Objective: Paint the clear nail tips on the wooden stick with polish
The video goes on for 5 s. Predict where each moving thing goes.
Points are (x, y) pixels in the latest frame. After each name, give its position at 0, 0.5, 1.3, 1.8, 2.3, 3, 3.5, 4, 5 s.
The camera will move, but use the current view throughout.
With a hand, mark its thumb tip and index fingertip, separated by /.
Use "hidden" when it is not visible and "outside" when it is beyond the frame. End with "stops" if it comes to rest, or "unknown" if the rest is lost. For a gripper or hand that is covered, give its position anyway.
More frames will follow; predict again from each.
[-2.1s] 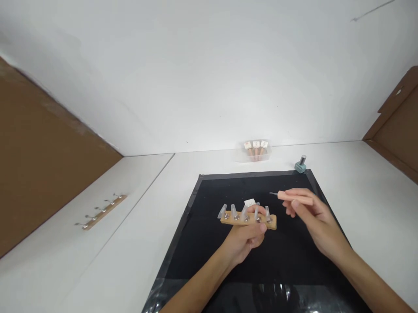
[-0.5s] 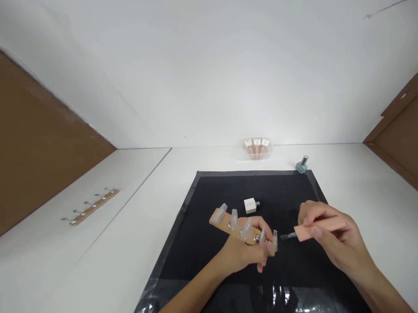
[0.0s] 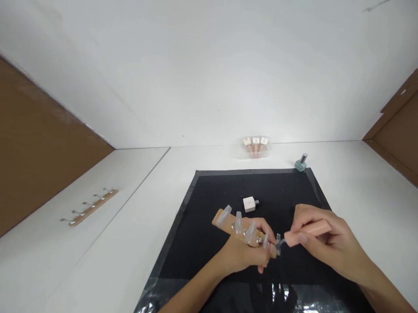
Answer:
wooden stick with clear nail tips: (246, 232) (248, 222) (274, 242) (280, 255) (280, 255) (280, 255) (280, 255) (292, 249) (237, 228)
pink-handled polish brush: (306, 232) (287, 215) (307, 233) (334, 212) (306, 235) (309, 233) (311, 227) (332, 236) (317, 225)
white square polish bottle: (250, 204) (250, 204) (250, 208) (250, 210) (255, 212) (254, 212) (248, 200) stops
left hand: (277, 257)/(269, 245) (282, 225)/(264, 219) (249, 215)/(248, 204) (249, 207)/(258, 193) (253, 213)/(261, 193) (252, 214)/(260, 193) (250, 204)/(248, 197) (231, 216)/(232, 200) (272, 233)/(259, 235)
right hand: (296, 226)/(297, 238) (271, 236)/(275, 222) (297, 247)/(296, 237) (333, 214)/(318, 221) (296, 232)/(291, 235) (304, 231)/(289, 237) (301, 247)/(295, 229) (313, 246)/(317, 241) (319, 216)/(302, 220)

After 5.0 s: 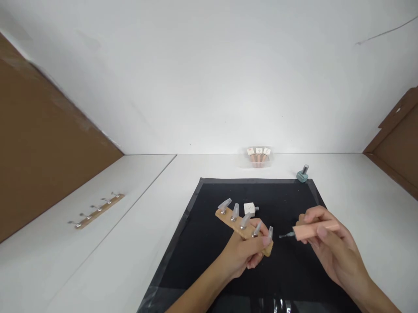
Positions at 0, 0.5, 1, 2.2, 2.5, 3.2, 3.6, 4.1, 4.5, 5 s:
wooden stick with clear nail tips: (244, 230) (252, 230) (252, 232) (257, 233) (258, 233) (255, 235) (254, 235) (253, 235) (255, 237) (259, 239)
pink-handled polish brush: (314, 230) (311, 233) (312, 232) (306, 237) (307, 232) (305, 239) (309, 233) (312, 233) (306, 241) (308, 233)
left hand: (275, 237)/(262, 241) (281, 252)/(269, 255) (281, 261)/(270, 258) (276, 266)/(275, 260) (275, 266)/(275, 261) (273, 267)/(273, 261) (272, 269)/(273, 264) (273, 270)/(271, 264) (273, 269)/(275, 262) (276, 270)/(276, 263)
right hand: (316, 222)/(302, 226) (309, 231)/(301, 240) (309, 234)/(302, 242) (304, 234)/(302, 249) (299, 236)/(302, 250) (303, 236)/(302, 250) (307, 234)/(301, 249) (309, 235)/(302, 247) (302, 240)/(302, 255) (303, 235)/(300, 248)

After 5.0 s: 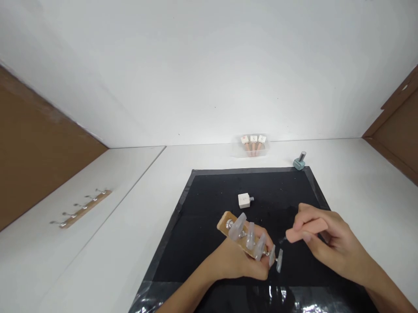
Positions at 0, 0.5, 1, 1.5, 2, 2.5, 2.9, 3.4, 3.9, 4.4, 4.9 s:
wooden stick with clear nail tips: (246, 239) (247, 240) (244, 238) (242, 234) (243, 232) (242, 233) (243, 231) (243, 230) (242, 232) (241, 234) (241, 236)
pink-handled polish brush: (305, 230) (309, 237) (304, 233) (303, 248) (309, 253) (312, 245) (303, 242) (301, 252) (305, 253) (315, 249) (315, 246)
left hand: (267, 269)/(267, 262) (267, 266)/(267, 261) (265, 265)/(266, 260) (263, 267)/(264, 259) (265, 262)/(264, 257) (269, 258)/(261, 254) (264, 254)/(260, 250) (262, 254)/(256, 249) (260, 259)/(256, 255) (259, 261)/(255, 259) (258, 260)/(258, 261)
right hand: (299, 232)/(295, 250) (299, 236)/(298, 255) (297, 236)/(294, 254) (295, 243)/(295, 258) (302, 245)/(296, 254) (310, 248)/(295, 247) (307, 248)/(291, 248) (309, 256)/(292, 253) (308, 252)/(291, 249) (310, 249)/(296, 247) (310, 248)/(293, 246)

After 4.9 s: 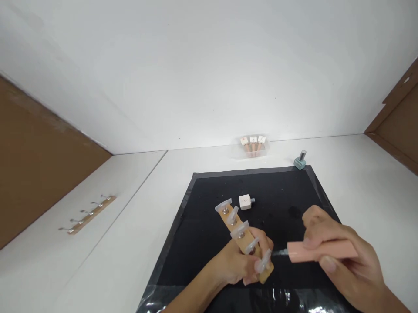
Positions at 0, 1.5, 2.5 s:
left hand: (262, 265)/(262, 265) (273, 269)/(260, 263) (275, 276)/(265, 270)
right hand: (314, 253)/(297, 251) (320, 257)/(306, 261) (319, 255)/(304, 262)

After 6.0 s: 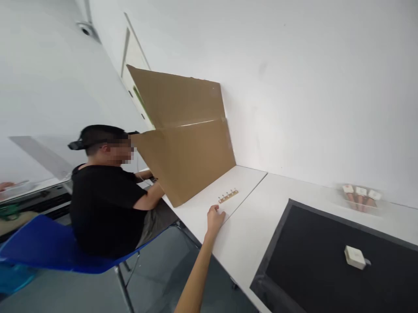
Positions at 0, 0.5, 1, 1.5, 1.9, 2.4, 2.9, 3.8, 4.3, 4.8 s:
wooden stick with clear nail tips: (229, 197) (243, 201) outside outside stops
white square polish bottle: (355, 257) (355, 257) (355, 257) (355, 257) (361, 253) (368, 262) (373, 262) (374, 258) (379, 257) (385, 254)
left hand: (225, 205)/(222, 202) (245, 201)/(242, 204) outside (370, 251)/(368, 238) (406, 257)/(396, 247) (412, 253)/(398, 240) (409, 252)/(403, 238) (403, 249)/(395, 234) (403, 249)/(396, 237) (404, 245)/(397, 236)

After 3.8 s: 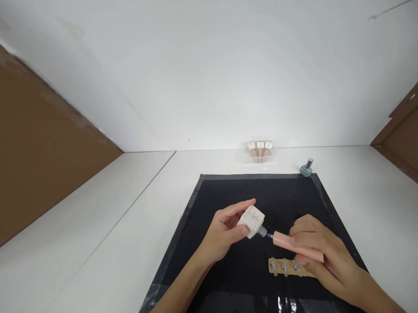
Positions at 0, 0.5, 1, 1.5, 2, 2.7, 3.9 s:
wooden stick with clear nail tips: (296, 268) (296, 268) (296, 268) (296, 268) (296, 268) (300, 270) (286, 225)
pink-handled polish brush: (297, 246) (300, 242) (301, 237) (307, 233) (326, 223) (367, 215) (394, 223)
left hand: (251, 228)/(255, 202) (250, 229)/(255, 204) (248, 228)/(255, 205) (249, 228)/(253, 207) (258, 233)/(256, 219) (283, 293)/(286, 275) (276, 212)/(298, 231)
right hand: (300, 252)/(283, 249) (307, 250)/(292, 243) (306, 244)/(292, 238) (314, 238)/(299, 233) (334, 225)/(317, 220) (370, 216)/(354, 207) (369, 257)/(387, 236)

